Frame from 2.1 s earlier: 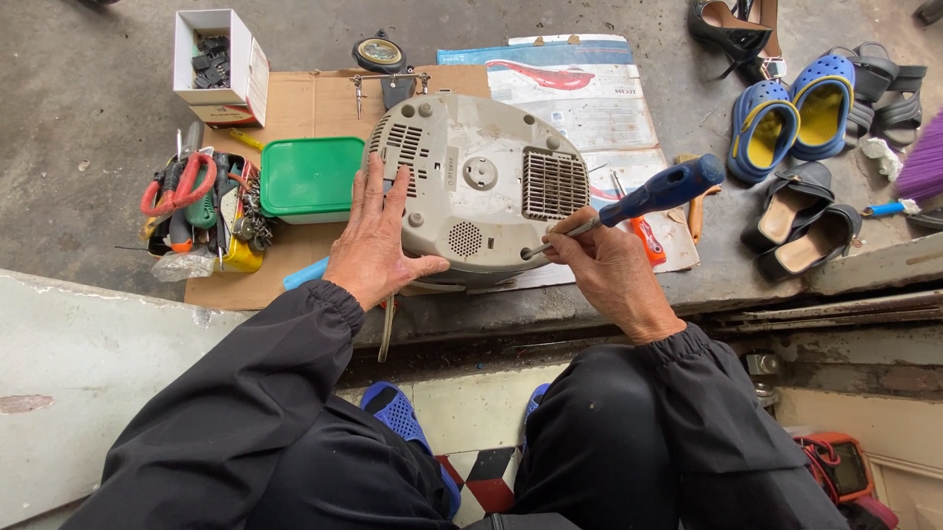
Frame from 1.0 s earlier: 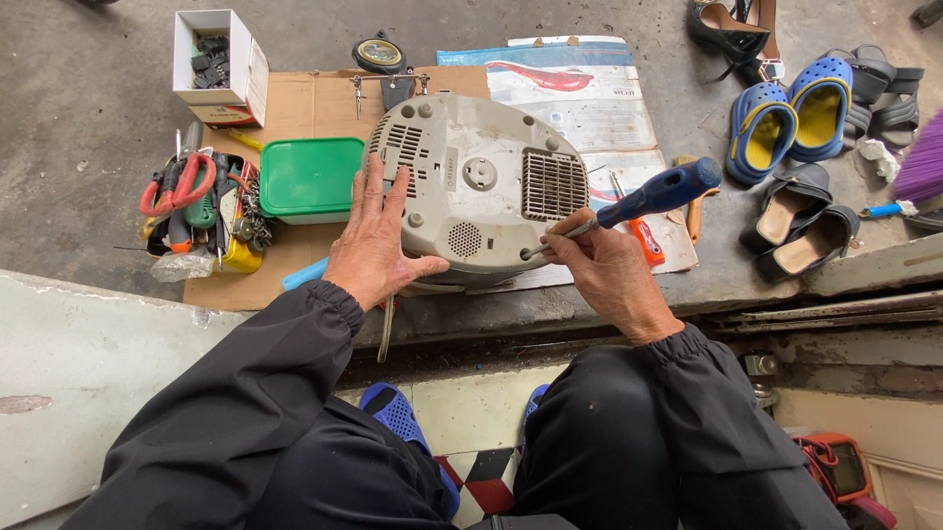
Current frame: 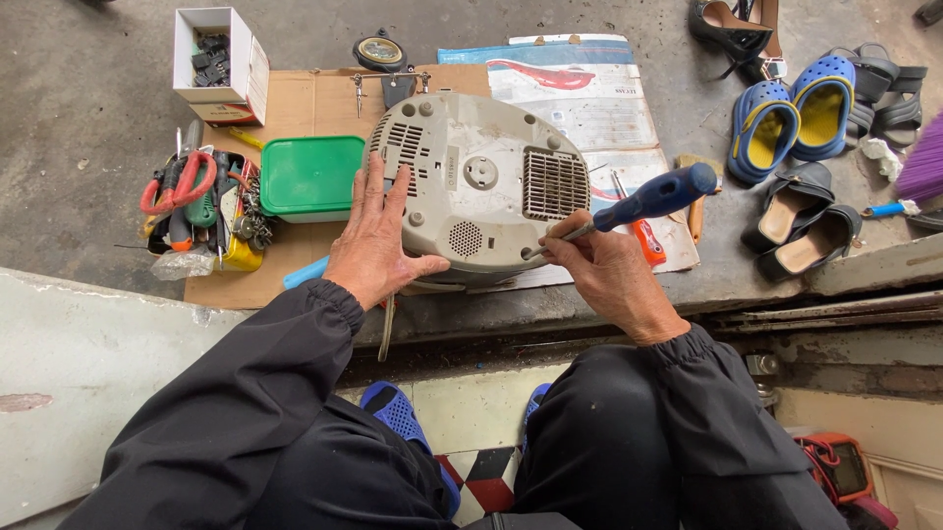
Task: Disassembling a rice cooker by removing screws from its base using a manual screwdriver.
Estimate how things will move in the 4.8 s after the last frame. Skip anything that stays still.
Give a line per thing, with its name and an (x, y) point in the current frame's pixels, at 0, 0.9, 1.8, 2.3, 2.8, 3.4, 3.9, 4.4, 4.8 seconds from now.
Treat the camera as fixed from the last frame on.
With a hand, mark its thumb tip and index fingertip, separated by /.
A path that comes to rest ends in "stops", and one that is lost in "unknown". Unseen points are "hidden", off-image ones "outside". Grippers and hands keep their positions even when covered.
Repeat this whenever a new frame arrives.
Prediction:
blue-handled screwdriver: (622, 212) (625, 204) (603, 224) (614, 217) (629, 208) (624, 225) (624, 229) (624, 217) (612, 222)
left hand: (445, 264)/(404, 166) (446, 264)/(406, 166) (446, 263)/(407, 164) (443, 267)/(403, 168) (438, 272)/(401, 171) (437, 273)/(403, 172) (437, 272)/(403, 172) (614, 272)/(612, 194) (614, 235)/(602, 212)
right hand: (553, 245)/(550, 237) (550, 245)/(552, 237) (542, 238)/(547, 236) (547, 259)/(568, 204) (633, 137)/(666, 203) (620, 186)/(673, 194) (642, 239)/(626, 218) (619, 225)/(638, 193) (647, 231)/(622, 224)

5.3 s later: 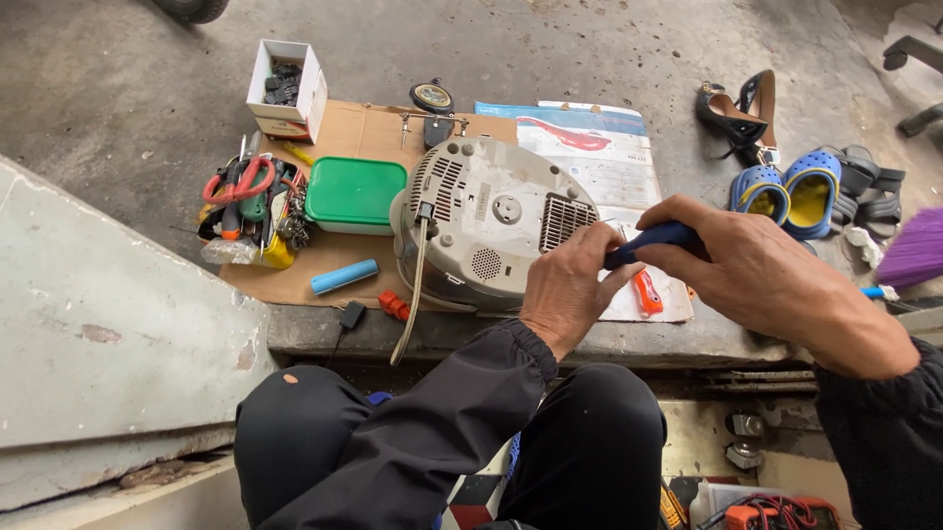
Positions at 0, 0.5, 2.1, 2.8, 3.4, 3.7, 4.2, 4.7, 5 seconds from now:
gray power cord with orange plug: (415, 294) (415, 294) (412, 306) (306, 282) (360, 298) (382, 307) (387, 334) (438, 317) (443, 322)
left hand: (638, 268)/(619, 240) (625, 264)/(610, 242) (386, 366)/(386, 348) (271, 258)/(287, 273) (345, 300)/(370, 275) (403, 380)/(415, 359) (363, 326)/(384, 315) (428, 302)/(429, 306) (430, 309)/(429, 312)
right hand: (650, 255)/(655, 239) (662, 233)/(679, 221) (666, 242)/(667, 223) unknown

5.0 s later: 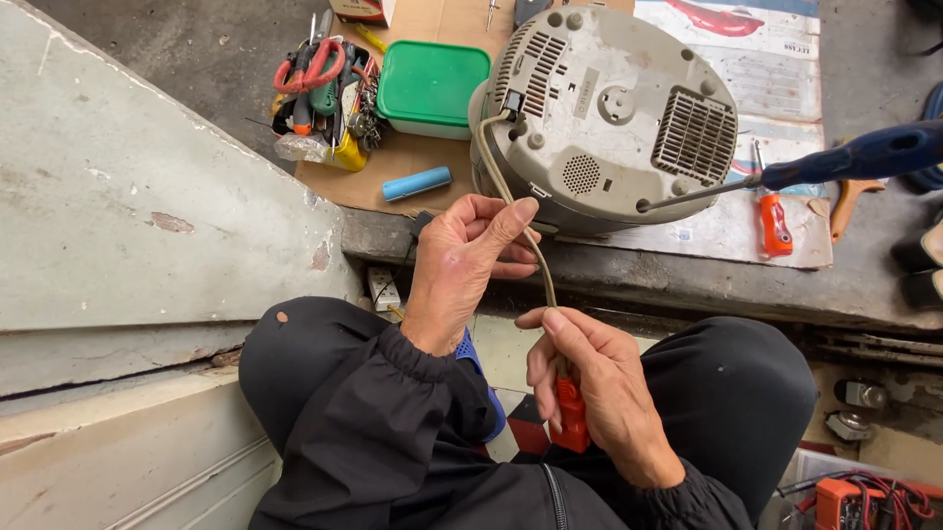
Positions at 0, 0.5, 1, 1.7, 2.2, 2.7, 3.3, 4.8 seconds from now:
gray power cord with orange plug: (528, 236) (526, 257) (526, 259) (529, 262) (517, 262) (518, 255) (491, 235) (435, 117)
left hand: (523, 213)/(518, 218) (526, 225)/(518, 236) (526, 235)/(519, 243) (541, 239)/(528, 252) (504, 226)/(510, 264) (512, 244)/(516, 254) (501, 179)/(517, 179) (426, 123)/(444, 112)
right hand: (556, 315)/(518, 327) (560, 335)/(508, 347) (547, 310)/(507, 318) (551, 302)/(518, 319) (547, 308)/(508, 331) (536, 307)/(504, 314) (494, 328)/(483, 311) (898, 48)/(942, 106)

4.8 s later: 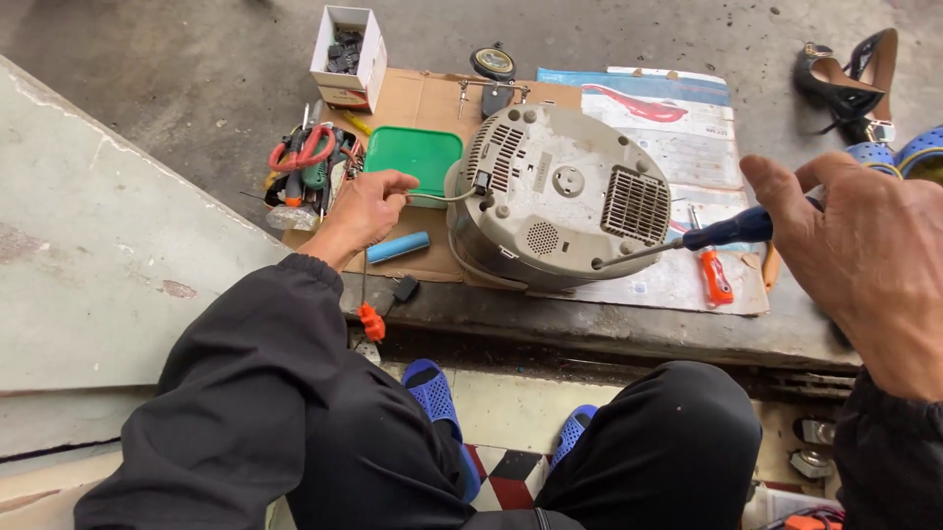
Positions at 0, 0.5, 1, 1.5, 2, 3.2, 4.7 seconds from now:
blue-handled screwdriver: (712, 234) (720, 225) (706, 230) (710, 227) (706, 228) (697, 225) (691, 233)
gray power cord with orange plug: (405, 193) (441, 249) stops
left hand: (397, 200)/(413, 190) (625, 242)/(648, 189) (712, 250)/(693, 225) (705, 246)/(707, 210) (652, 257)/(665, 223) (656, 255)/(657, 242) (646, 259)/(656, 251)
right hand: (760, 156)/(804, 196) (759, 229)/(761, 199) (743, 243)/(737, 193) (748, 242)/(722, 213) (744, 239)/(724, 217) (741, 200)/(748, 163) (740, 169)/(758, 159)

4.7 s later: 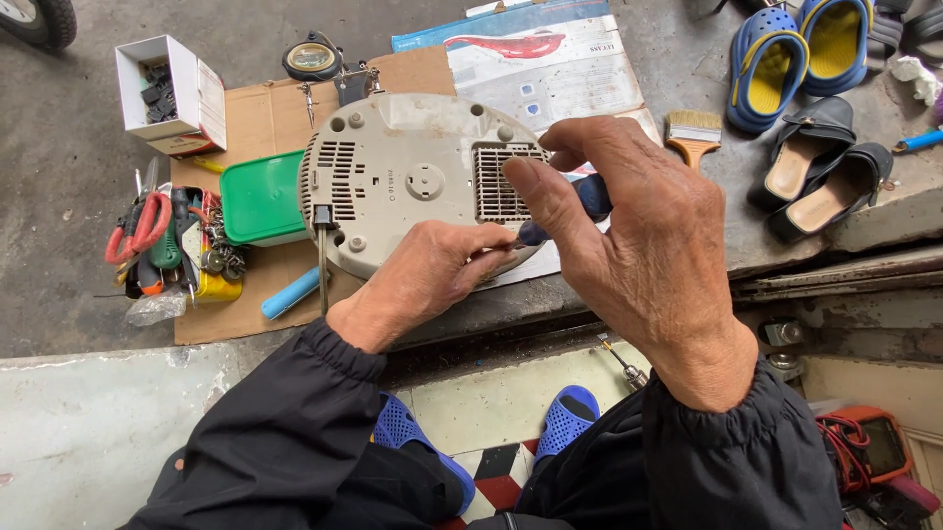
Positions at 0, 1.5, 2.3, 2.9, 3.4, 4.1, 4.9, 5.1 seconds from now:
blue-handled screwdriver: (539, 228) outside (554, 14) (525, 16) (502, 23) (523, 27) stops
left hand: (507, 265)/(517, 252) (484, 106)/(487, 98) (483, 111)/(487, 104) (475, 116)/(467, 110) (474, 115)/(464, 112) (476, 116)/(468, 115) stops
right hand: (518, 176)/(547, 149) outside outside outside outside outside outside outside

